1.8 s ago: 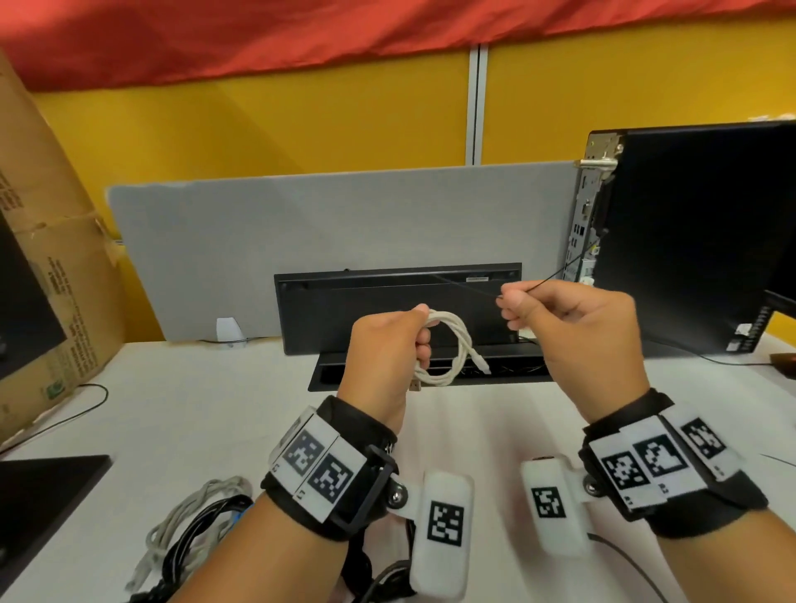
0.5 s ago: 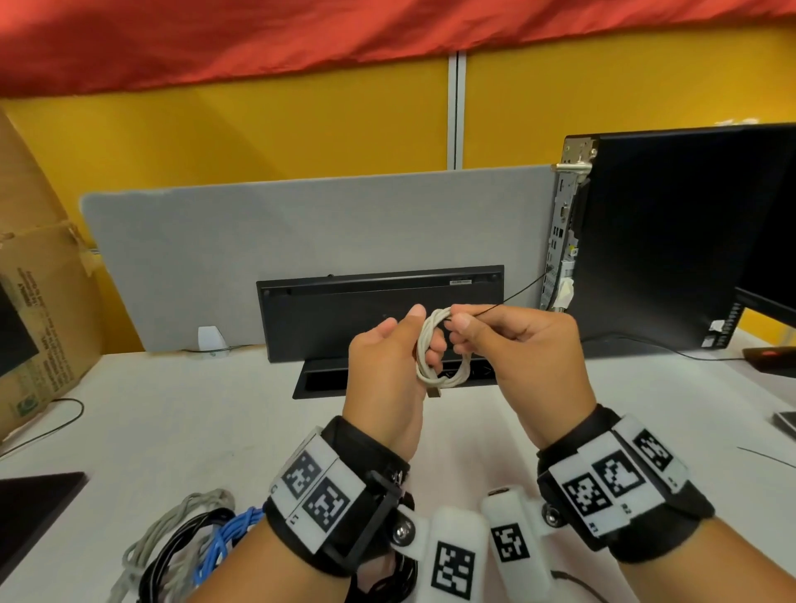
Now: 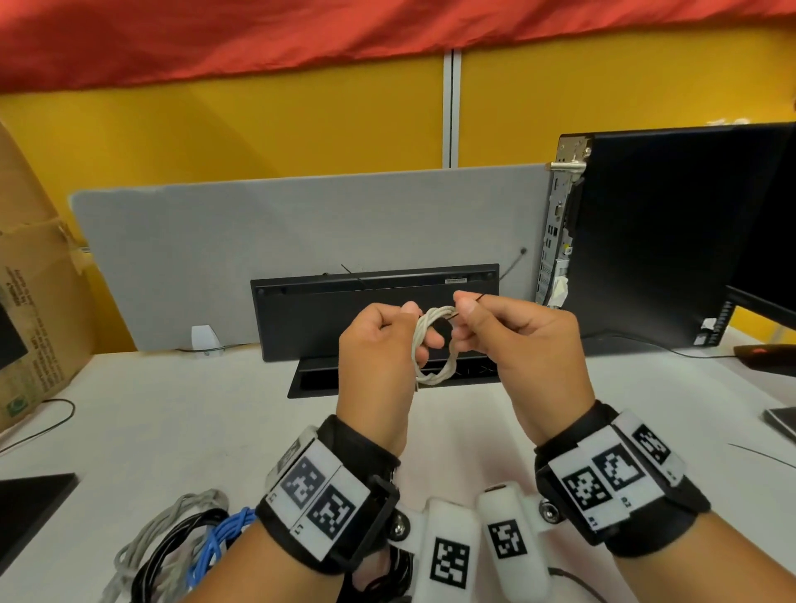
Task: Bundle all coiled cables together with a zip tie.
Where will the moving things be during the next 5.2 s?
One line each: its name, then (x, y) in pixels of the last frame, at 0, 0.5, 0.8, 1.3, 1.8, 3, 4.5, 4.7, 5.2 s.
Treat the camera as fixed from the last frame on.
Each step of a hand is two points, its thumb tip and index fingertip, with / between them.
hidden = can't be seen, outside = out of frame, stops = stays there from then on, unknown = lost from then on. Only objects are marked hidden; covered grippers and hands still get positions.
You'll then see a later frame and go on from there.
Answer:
black zip tie: (458, 312) (465, 331) (454, 356) (452, 373) (453, 367) (458, 364) (494, 506) (505, 510) (502, 488)
coiled white cable: (435, 346) (447, 356) (451, 386) (464, 421) (465, 419) (474, 415) (514, 597) (529, 597) (529, 575)
coiled thin black cable: (388, 576) (388, 576) (388, 576) (388, 576) (388, 576) (388, 576) outside (420, 554) (428, 459)
left hand: (408, 305)/(426, 321) (425, 315)/(429, 333) (432, 320)/(436, 340) (449, 333)/(456, 339) (448, 333)/(458, 331) (442, 331)/(456, 328) (423, 590)/(392, 534) (413, 532)/(393, 523) (413, 401)/(423, 407)
right hand: (467, 302)/(456, 300) (501, 277)/(494, 277) (476, 310)/(474, 304) (452, 342)/(450, 343) (449, 344)/(445, 342) (449, 339)/(443, 339) (480, 458)/(487, 491) (488, 462)/(495, 496) (482, 453)/(498, 499)

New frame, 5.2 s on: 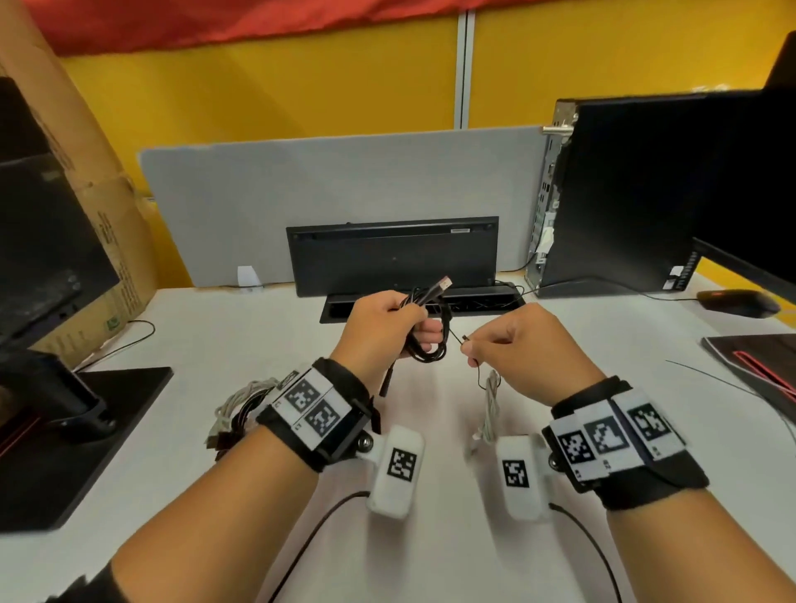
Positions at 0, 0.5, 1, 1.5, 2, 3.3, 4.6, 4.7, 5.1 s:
black zip tie: (476, 362) (473, 360) (461, 354) (460, 342) (459, 354) (445, 345) (445, 356) (445, 356) (448, 363)
coiled white cable: (489, 410) (482, 401) (490, 416) (465, 401) (469, 403) (454, 408) (476, 427) (477, 424) (485, 427)
coiled thin black cable: (427, 333) (450, 345) (436, 338) (450, 349) (448, 347) (451, 381) (452, 411) (452, 413) (461, 414)
coiled thin black cable: hidden hidden hidden (339, 401) (339, 401) (339, 401) (367, 366) (383, 348) (424, 351)
left hand: (419, 309)/(426, 314) (454, 319)/(460, 325) (436, 317)/(441, 322) (432, 342)/(451, 328) (435, 338)/(444, 337) (436, 333)/(441, 339) (378, 351)/(370, 365) (393, 328)/(390, 345) (410, 346)/(435, 334)
right hand: (465, 342)/(472, 367) (454, 334)/(458, 356) (467, 347)/(464, 366) (453, 340)/(462, 366) (454, 336)/(456, 362) (448, 339)/(441, 343) (447, 359)/(444, 374) (447, 358)/(445, 376) (451, 360)/(462, 385)

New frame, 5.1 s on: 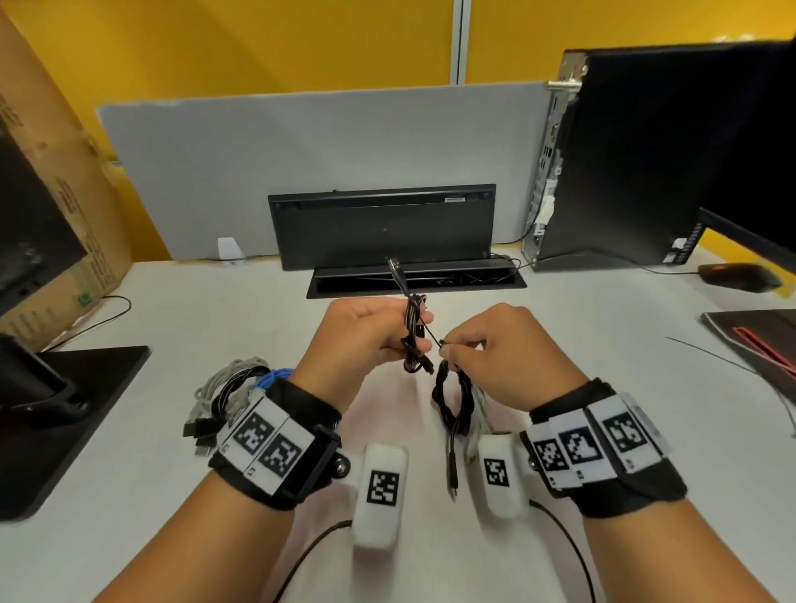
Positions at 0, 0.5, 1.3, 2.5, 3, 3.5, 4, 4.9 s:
black zip tie: (440, 343) (433, 348) (418, 314) (414, 334) (423, 319) (424, 329) (417, 339) (429, 346)
coiled white cable: (478, 410) (478, 414) (456, 414) (465, 381) (453, 395) (452, 390) (447, 397) (462, 414)
coiled thin black cable: (453, 398) (449, 406) (436, 401) (445, 392) (445, 382) (429, 393) (425, 404) (440, 405)
coiled thin black cable: (414, 332) (423, 340) (436, 348) (431, 378) (416, 383) (409, 391) (402, 402) (420, 408)
coiled blue cable: (276, 378) (276, 378) (276, 378) (276, 378) (276, 378) (276, 378) (277, 411) (393, 347)
left hand: (399, 325)/(427, 313) (397, 345)/(440, 325) (418, 330)/(428, 332) (409, 314)/(408, 324) (417, 311)/(419, 322) (323, 328)/(311, 348) (288, 369)/(284, 371) (401, 337)/(419, 323)
right hand: (443, 340)/(455, 366) (432, 343)/(435, 365) (435, 327)/(428, 346) (438, 315)/(435, 326) (425, 326)/(417, 338) (422, 334)/(418, 338) (416, 346)/(410, 347) (419, 344)/(415, 361)

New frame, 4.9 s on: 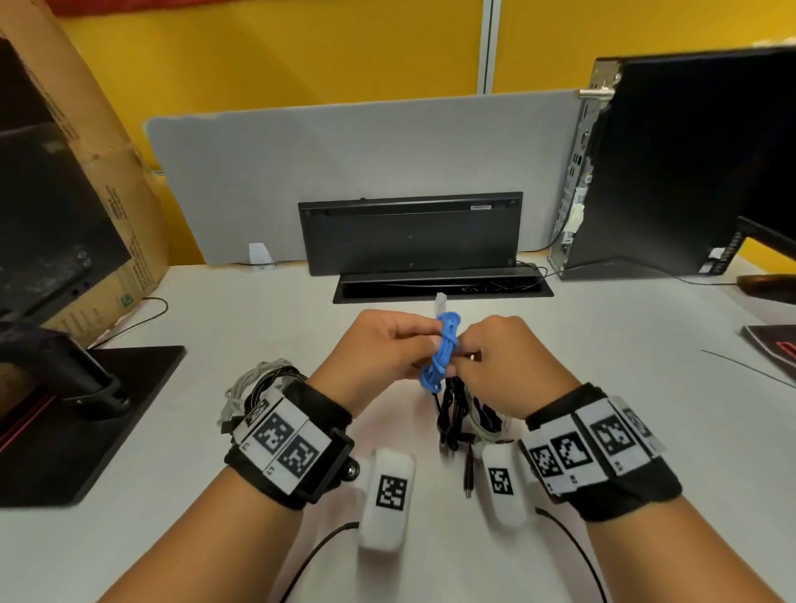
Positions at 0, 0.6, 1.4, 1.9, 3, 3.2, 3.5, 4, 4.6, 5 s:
black zip tie: (458, 353) (433, 331) (426, 338) (441, 331) (440, 340) (442, 341) (443, 343) (444, 351) (439, 338) (436, 330)
coiled white cable: (490, 423) (480, 418) (474, 412) (487, 411) (470, 409) (472, 410) (477, 411) (492, 419) stops
coiled thin black cable: (468, 413) (463, 416) (459, 414) (470, 411) (448, 420) (450, 419) (456, 421) (470, 428) stops
coiled thin black cable: (449, 414) (444, 419) (442, 412) (451, 413) (430, 420) (431, 420) (436, 422) (450, 432) stops
coiled blue cable: (440, 352) (445, 362) (433, 383) (436, 388) (406, 388) (407, 387) (420, 388) (436, 396) stops
coiled thick black cable: (267, 392) (267, 392) (267, 392) (267, 392) (286, 400) (294, 391) (351, 335) (424, 334) (437, 358) (441, 365)
left hand: (430, 343)/(448, 330) (436, 345)/(445, 348) (432, 333)/(424, 348) (440, 333)/(434, 348) (280, 374)/(269, 373) (284, 366)/(279, 366) (364, 321)/(351, 335) (426, 347)/(442, 322) (432, 348)/(448, 331) (435, 339)/(434, 356)
right hand: (448, 350)/(443, 367) (456, 348)/(449, 367) (468, 339)/(465, 346) (451, 340)/(443, 348) (439, 352)/(432, 354) (441, 352)/(433, 357) (442, 353)/(436, 359) (446, 354)/(448, 369) (445, 357)/(440, 371) (446, 355)/(447, 370)

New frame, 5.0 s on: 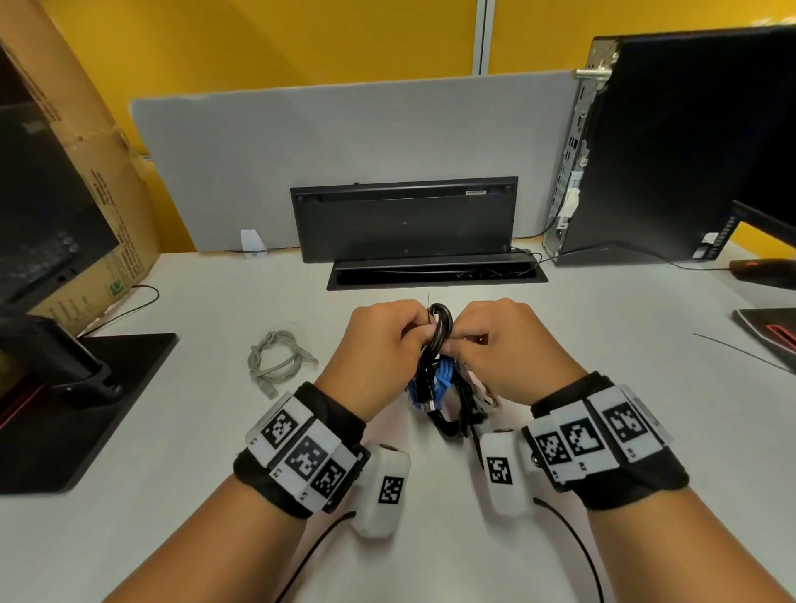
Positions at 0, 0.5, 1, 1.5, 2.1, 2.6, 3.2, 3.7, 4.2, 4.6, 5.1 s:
black zip tie: (430, 313) (425, 318) (434, 317) (436, 317) (438, 318) (436, 320) (438, 319) (441, 320) (450, 326) (458, 330) (467, 336)
coiled white cable: (485, 398) (483, 374) (476, 380) (480, 385) (485, 391) (484, 387) (484, 386) (489, 389) (486, 391) (489, 394) (474, 386)
coiled thin black cable: (466, 407) (467, 393) (460, 391) (462, 395) (471, 402) (470, 399) (473, 401) (477, 403) (477, 404) (477, 403) (458, 401)
coiled thin black cable: (448, 412) (454, 385) (449, 386) (452, 392) (459, 401) (458, 398) (459, 401) (462, 404) (464, 403) (464, 404) (448, 396)
coiled blue cable: (432, 380) (435, 370) (434, 373) (438, 374) (442, 378) (440, 374) (441, 373) (445, 378) (446, 384) (447, 384) (432, 383)
coiled thick black cable: (434, 344) (425, 357) (421, 362) (426, 362) (419, 365) (416, 367) (418, 367) (426, 375) (425, 384) (426, 386) (413, 380)
coiled grey cable: (277, 358) (277, 358) (277, 358) (277, 358) (277, 358) (283, 356) (328, 348) (418, 322) (441, 317) (440, 334) (428, 324)
left hand: (429, 322)/(428, 339) (420, 320)/(426, 336) (425, 313)/(441, 319) (427, 309)/(426, 325) (414, 291)/(418, 305) (270, 342)/(262, 344) (318, 324)/(310, 335) (418, 296)/(442, 309) (433, 324)/(446, 290) (441, 318)/(448, 315) (401, 306)/(409, 325)
right hand: (440, 338)/(441, 354) (461, 313)/(455, 322) (448, 314)/(440, 317) (442, 315)/(431, 316) (437, 325)/(429, 331) (435, 327)/(430, 334) (437, 326)/(432, 333) (438, 325)/(433, 335) (453, 330)/(440, 351) (440, 327)/(432, 336) (464, 316)/(458, 318)

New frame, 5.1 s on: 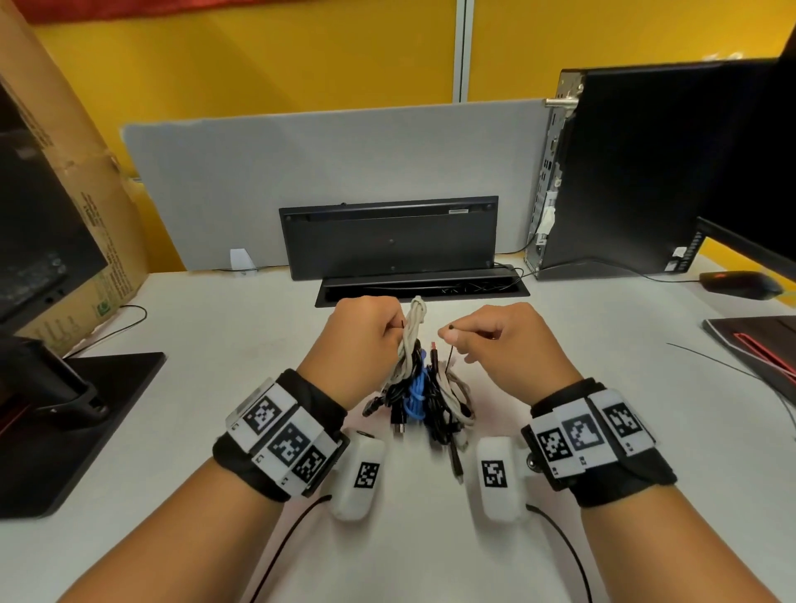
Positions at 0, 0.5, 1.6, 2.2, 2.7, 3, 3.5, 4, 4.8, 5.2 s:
black zip tie: (449, 349) (442, 347) (451, 319) (439, 322) (446, 322) (449, 326) stops
coiled white cable: (456, 398) (452, 399) (472, 374) (474, 380) (474, 378) (475, 379) stops
coiled thin black cable: (442, 413) (437, 413) (467, 395) (466, 403) (469, 401) (470, 403) (472, 403) (472, 406) stops
coiled thin black cable: (432, 408) (427, 407) (455, 388) (454, 400) (456, 394) (458, 396) (458, 396) (458, 399) stops
coiled blue cable: (415, 395) (409, 396) (438, 388) (435, 395) (438, 396) (440, 399) (439, 400) stops
coiled thick black cable: (396, 393) (390, 395) (411, 388) (415, 398) (416, 399) (419, 401) (419, 401) (417, 403) stops
coiled grey cable: (409, 338) (419, 339) (414, 350) (422, 363) (417, 366) (418, 367) (419, 368) stops
left hand: (385, 322)/(393, 340) (414, 318)/(392, 330) (410, 306)/(408, 320) (433, 324)/(435, 334) (438, 330)/(441, 335) (442, 332)/(444, 336) (443, 334)/(445, 338) (442, 336)/(444, 342) stops
right hand: (446, 330)/(440, 332) (440, 339)/(436, 345) (449, 315)/(444, 319) (448, 326)/(448, 322) (458, 324)/(449, 317) (458, 326)/(449, 319) (456, 329)/(448, 321) (459, 332)/(449, 323) stops

